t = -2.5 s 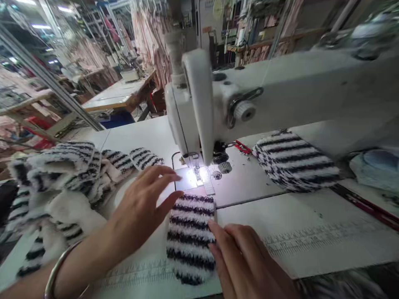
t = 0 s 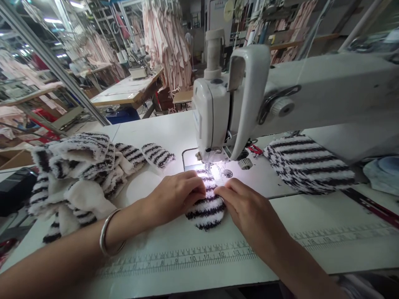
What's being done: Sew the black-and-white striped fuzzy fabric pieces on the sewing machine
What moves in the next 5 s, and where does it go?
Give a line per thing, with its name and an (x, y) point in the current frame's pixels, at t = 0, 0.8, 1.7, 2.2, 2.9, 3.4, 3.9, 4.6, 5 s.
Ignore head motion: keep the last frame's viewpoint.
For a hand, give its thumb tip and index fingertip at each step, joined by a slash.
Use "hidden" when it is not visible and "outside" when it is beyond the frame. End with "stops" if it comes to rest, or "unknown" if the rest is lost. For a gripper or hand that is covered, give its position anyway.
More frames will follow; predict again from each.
striped fuzzy fabric piece with white backing: (206, 202) (203, 191) (194, 173) (196, 180) (198, 190) (205, 184) (202, 178) (198, 173) (190, 159)
left hand: (201, 194)/(202, 195) (203, 205)/(212, 203) (199, 182)/(202, 179) (195, 180)/(204, 178) (196, 190)/(205, 185) (207, 188)/(207, 180) (210, 197)/(210, 195) (212, 200)/(216, 196) (204, 183)/(210, 177)
right hand: (225, 194)/(215, 195) (233, 237)/(211, 213) (242, 187)/(213, 180) (230, 201)/(207, 183) (237, 194)/(211, 189) (237, 191)/(216, 190) (265, 221)/(228, 196) (237, 209)/(214, 191) (233, 192)/(213, 181)

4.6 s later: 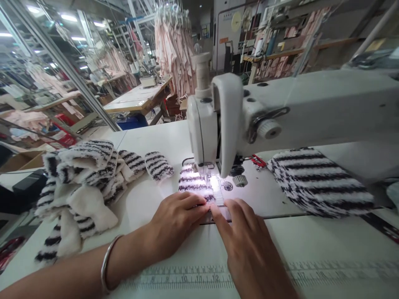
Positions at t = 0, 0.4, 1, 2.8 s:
striped fuzzy fabric piece with white backing: (195, 184) (188, 170) (187, 162) (180, 274)
left hand: (207, 215)/(212, 211) (201, 195)/(208, 189) (190, 184)/(189, 189) (145, 285)/(173, 258)
right hand: (234, 226)/(211, 205) (230, 207)/(210, 194) (239, 227)/(212, 203) (162, 223)/(179, 246)

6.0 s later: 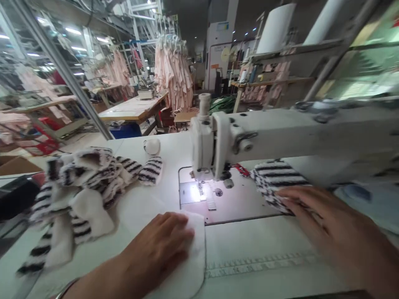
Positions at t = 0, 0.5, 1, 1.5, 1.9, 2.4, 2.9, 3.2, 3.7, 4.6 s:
striped fuzzy fabric piece: (282, 180) (300, 185) (216, 243) (189, 237) (191, 241) (192, 243) (195, 241) (200, 242) (194, 219) (197, 214)
white fabric piece: (184, 253) (201, 226) hidden hidden hidden hidden hidden hidden hidden hidden
left hand: (182, 246)/(194, 234) (278, 243)/(283, 250) (215, 240)/(219, 225) (186, 221)/(183, 215) (188, 225)/(185, 215) (190, 208)/(186, 208) (192, 209)/(187, 205) (195, 227)/(207, 215) (193, 212)/(205, 200) (184, 215)/(188, 205)
right hand: (292, 197)/(282, 193) (327, 177)/(317, 182) (241, 258)/(233, 214) (207, 241)/(200, 235) (209, 243)/(201, 230) (212, 250)/(201, 224) (218, 248)/(208, 222) (221, 252)/(205, 229) (213, 222)/(200, 205) (248, 237)/(224, 212)

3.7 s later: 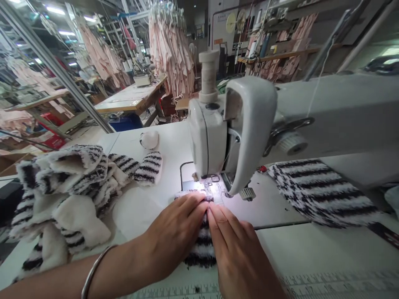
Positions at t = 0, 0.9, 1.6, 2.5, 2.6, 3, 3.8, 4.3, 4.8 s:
striped fuzzy fabric piece: (201, 231) (204, 231) (195, 221) (192, 189) (190, 191) (187, 195) (194, 211) (198, 204) (197, 203)
left hand: (199, 221)/(213, 206) (187, 233)/(191, 217) (199, 248)/(207, 247) (193, 204)/(203, 201) (194, 205)/(202, 201) (193, 201)/(203, 197) (186, 209)/(201, 202) (203, 224)/(209, 217) (202, 234)/(209, 231)
right hand: (225, 235)/(207, 210) (273, 260)/(238, 223) (226, 288)/(206, 247) (237, 220)/(207, 201) (242, 216)/(209, 201) (220, 238)/(199, 211) (234, 223)/(205, 203) (261, 243)/(219, 211) (252, 262)/(214, 223)

